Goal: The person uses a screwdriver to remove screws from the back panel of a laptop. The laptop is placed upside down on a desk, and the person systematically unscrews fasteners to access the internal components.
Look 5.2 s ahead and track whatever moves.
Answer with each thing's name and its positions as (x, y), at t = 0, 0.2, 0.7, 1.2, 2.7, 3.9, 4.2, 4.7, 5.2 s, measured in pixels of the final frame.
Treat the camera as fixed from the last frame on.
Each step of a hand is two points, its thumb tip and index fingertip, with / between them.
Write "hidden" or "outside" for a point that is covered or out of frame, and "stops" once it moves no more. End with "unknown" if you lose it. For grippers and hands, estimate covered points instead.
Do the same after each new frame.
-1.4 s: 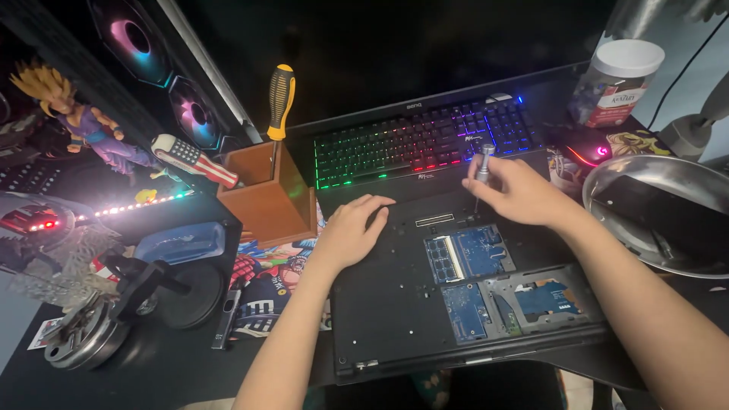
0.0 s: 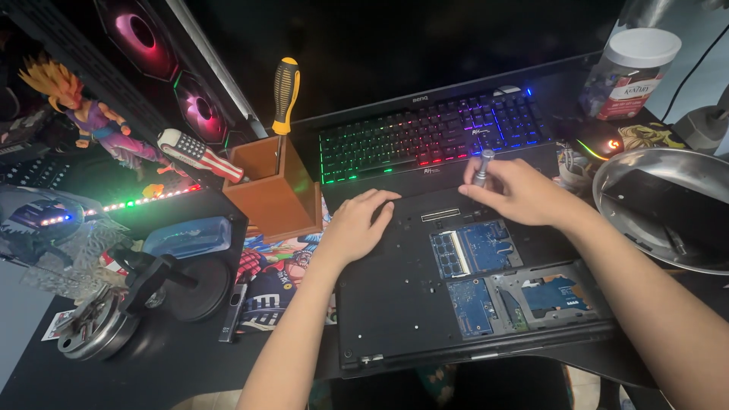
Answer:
small silver precision screwdriver: (481, 178) (480, 179) (479, 180) (480, 179) (497, 163) (491, 173) stops
right hand: (466, 191)/(473, 195) (466, 192)/(473, 195) (466, 192)/(472, 198) (466, 192)/(472, 197) (485, 172)/(488, 176) (476, 185)/(482, 192) (477, 191)/(483, 196) (476, 183)/(482, 190) (476, 184)/(484, 191)

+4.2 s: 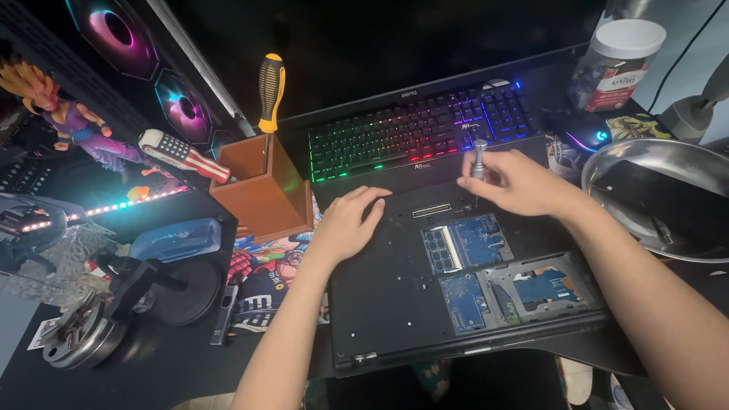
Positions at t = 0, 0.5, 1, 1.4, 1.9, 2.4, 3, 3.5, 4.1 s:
left hand: (382, 202)/(391, 196) (381, 201)/(392, 196) (380, 200)/(391, 195) (380, 201)/(391, 195) (380, 201)/(391, 195) (383, 203)/(394, 189) (437, 191)/(478, 161) (382, 201)/(390, 197) (379, 201)/(389, 198)
right hand: (467, 185)/(473, 190) (466, 177)/(472, 184) (466, 177)/(474, 185) (465, 178)/(474, 185) (460, 178)/(468, 181) (457, 191)/(460, 190) (457, 191)/(459, 187) (450, 193)/(460, 195) (450, 192)/(461, 196)

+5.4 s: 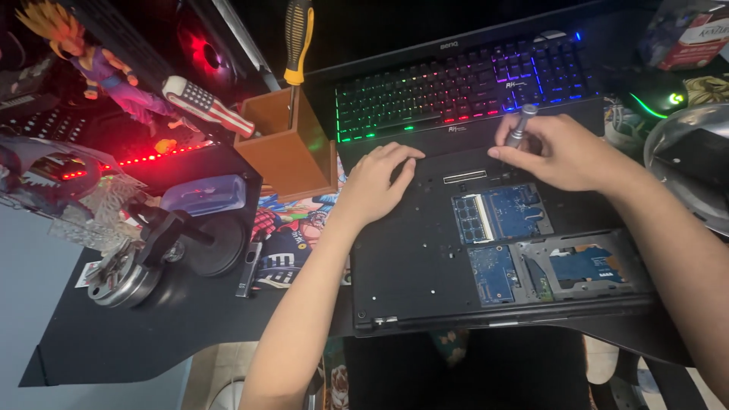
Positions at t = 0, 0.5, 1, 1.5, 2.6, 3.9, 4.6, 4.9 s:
small silver precision screwdriver: (515, 137) (529, 121) (526, 125) (525, 124) (526, 124) (577, 107) stops
right hand: (492, 154)/(503, 161) (504, 134)/(513, 144) (504, 136)/(513, 147) (504, 137)/(512, 145) (504, 137)/(505, 126) (551, 114)/(557, 117) (545, 115)/(554, 125) (544, 115)/(553, 128)

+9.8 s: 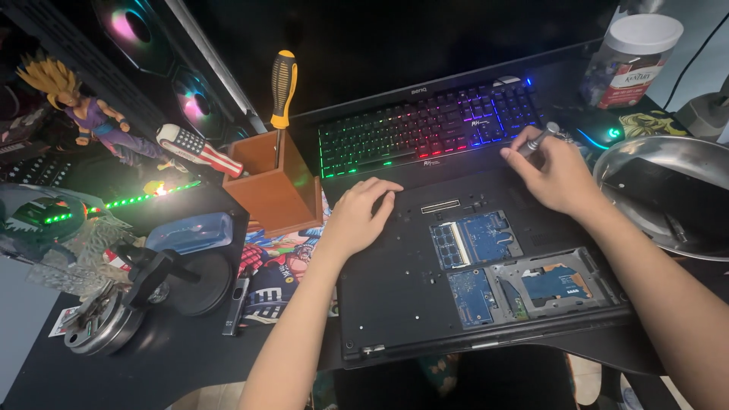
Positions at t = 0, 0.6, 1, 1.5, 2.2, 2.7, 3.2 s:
small silver precision screwdriver: (532, 145) (534, 143) (532, 144) (570, 125) (559, 133) (562, 134) (556, 137)
right hand: (508, 153)/(514, 158) (509, 151)/(514, 155) (509, 152)/(515, 156) (546, 122)/(551, 138) (533, 138)/(543, 148) (535, 136)/(543, 146) (533, 142)/(545, 149)

